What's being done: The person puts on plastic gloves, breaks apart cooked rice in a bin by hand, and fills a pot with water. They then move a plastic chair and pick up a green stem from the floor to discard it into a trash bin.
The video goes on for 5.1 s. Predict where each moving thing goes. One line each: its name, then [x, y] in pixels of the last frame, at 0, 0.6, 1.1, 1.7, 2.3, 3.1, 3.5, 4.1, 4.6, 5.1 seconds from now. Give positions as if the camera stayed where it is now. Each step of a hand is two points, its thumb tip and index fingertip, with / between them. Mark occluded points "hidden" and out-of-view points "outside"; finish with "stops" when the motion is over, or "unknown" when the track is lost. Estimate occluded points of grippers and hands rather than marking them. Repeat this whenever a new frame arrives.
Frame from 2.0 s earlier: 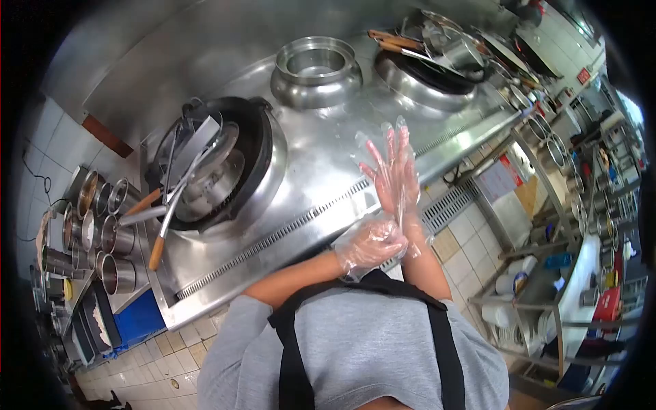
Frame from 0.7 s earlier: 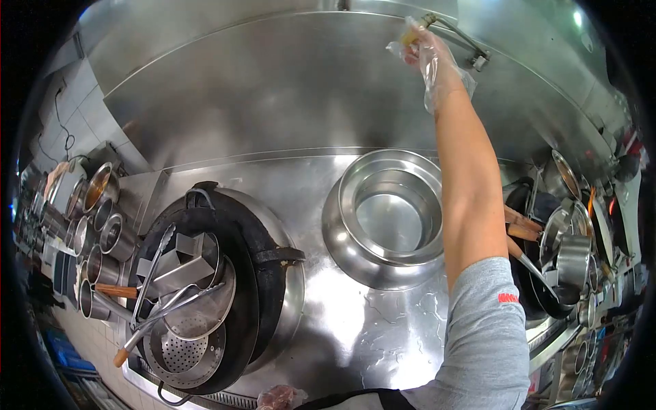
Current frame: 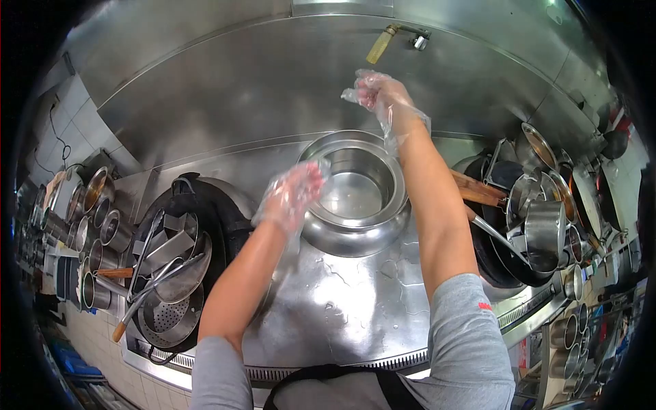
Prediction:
swivel faucet with yellowish spout: [387, 38] [415, 56] [407, 54] [357, 36] [296, 69] [296, 69] hidden hidden hidden hidden
left hand: [305, 170]/[313, 169] [340, 105]/[349, 113] [365, 120]/[372, 122] [328, 118]/[334, 118] [282, 250]/[301, 234] outside outside outside outside outside
right hand: [365, 80]/[359, 76] [394, 77]/[389, 80] [381, 120]/[378, 124] [353, 54]/[357, 50] [285, 244]/[283, 217] outside outside outside outside outside

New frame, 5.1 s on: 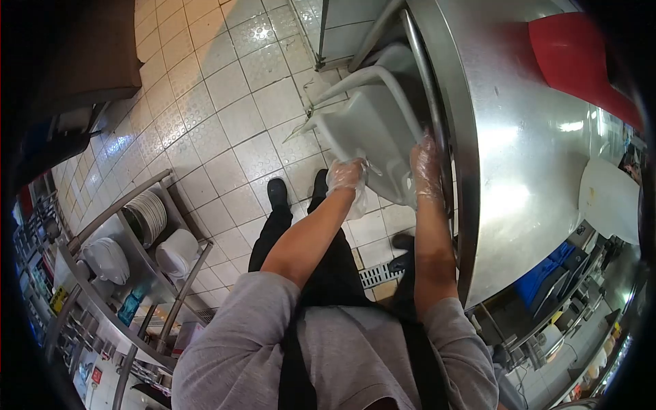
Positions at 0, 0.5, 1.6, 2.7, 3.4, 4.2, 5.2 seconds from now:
gray plastic chair: [404, 105] [382, 115] [328, 180] [351, 128] [369, 133] [417, 123] [421, 138]
white plastic chair: [361, 138] [333, 164] [244, 221] [236, 228] [236, 228] [236, 228] [275, 179]
left hand: [361, 167]/[355, 165] [317, 195]/[320, 188] [237, 235]/[238, 235] [279, 187]/[295, 167] [342, 220]/[333, 224] [437, 215]/[397, 155] [237, 231]/[245, 227]
right hand: [418, 145]/[422, 131] [397, 157]/[402, 141] [281, 283]/[294, 261] [312, 219]/[332, 190] [344, 247]/[362, 214] [424, 223]/[431, 203] [391, 188]/[409, 176]

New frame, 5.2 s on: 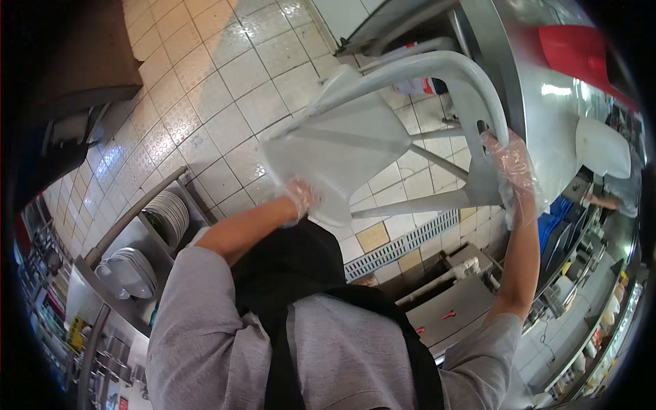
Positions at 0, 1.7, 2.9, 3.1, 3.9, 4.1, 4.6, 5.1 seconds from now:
gray plastic chair: [461, 108] [454, 107] [426, 64] [428, 63] [425, 67] [422, 55] hidden hidden
white plastic chair: [336, 149] [210, 160] [210, 160] [210, 160] [210, 160] [210, 160] [210, 160] hidden
green vegetable stem: hidden [381, 99] [337, 84] [337, 84] [331, 92] [317, 69] outside hidden
left hand: [303, 203]/[309, 200] [438, 122]/[433, 124] [318, 99]/[316, 99] [318, 97]/[315, 95] [307, 120]/[304, 119] [296, 104]/[287, 102] [193, 19]/[181, 28] unknown
right hand: [484, 134]/[486, 129] [440, 156]/[449, 142] [437, 89]/[451, 90] [439, 89]/[451, 90] [432, 93]/[450, 75] [425, 106]/[430, 90] outside outside

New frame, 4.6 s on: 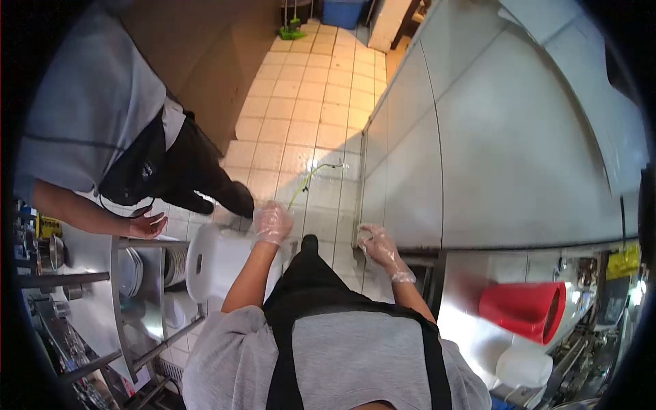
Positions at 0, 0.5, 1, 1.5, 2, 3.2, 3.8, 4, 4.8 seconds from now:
green vegetable stem: [306, 181] [317, 80] [282, 25] outside outside hidden hidden hidden hidden
left hand: [285, 218]/[277, 214] [299, 93]/[288, 96] [271, 31]/[265, 33] outside outside outside outside outside outside
right hand: [361, 244]/[363, 233] [375, 159]/[376, 159] [350, 54]/[351, 56] [365, 56]/[368, 59] [375, 17]/[377, 19] outside/[361, 1] outside outside [301, 3]/[298, 6]

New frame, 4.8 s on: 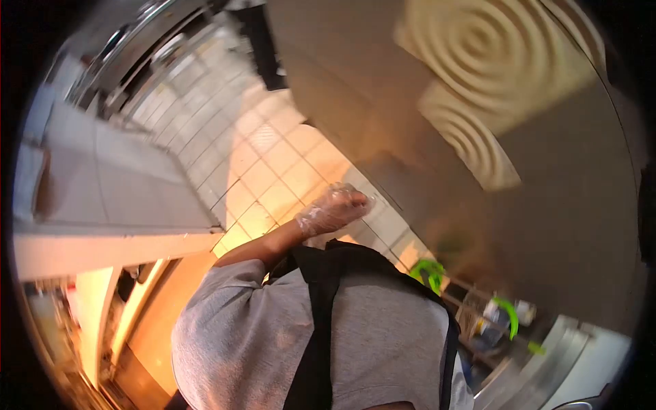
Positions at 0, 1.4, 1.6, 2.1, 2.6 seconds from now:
left hand: [362, 211]/[360, 206] [142, 79]/[142, 79] [139, 71]/[139, 71] [116, 82]/[115, 84] [98, 86]/[98, 87]
right hand: [405, 279]/[408, 275] [233, 65]/[234, 65] [224, 56]/[227, 57] [160, 51]/[162, 51] [154, 60]/[156, 59]

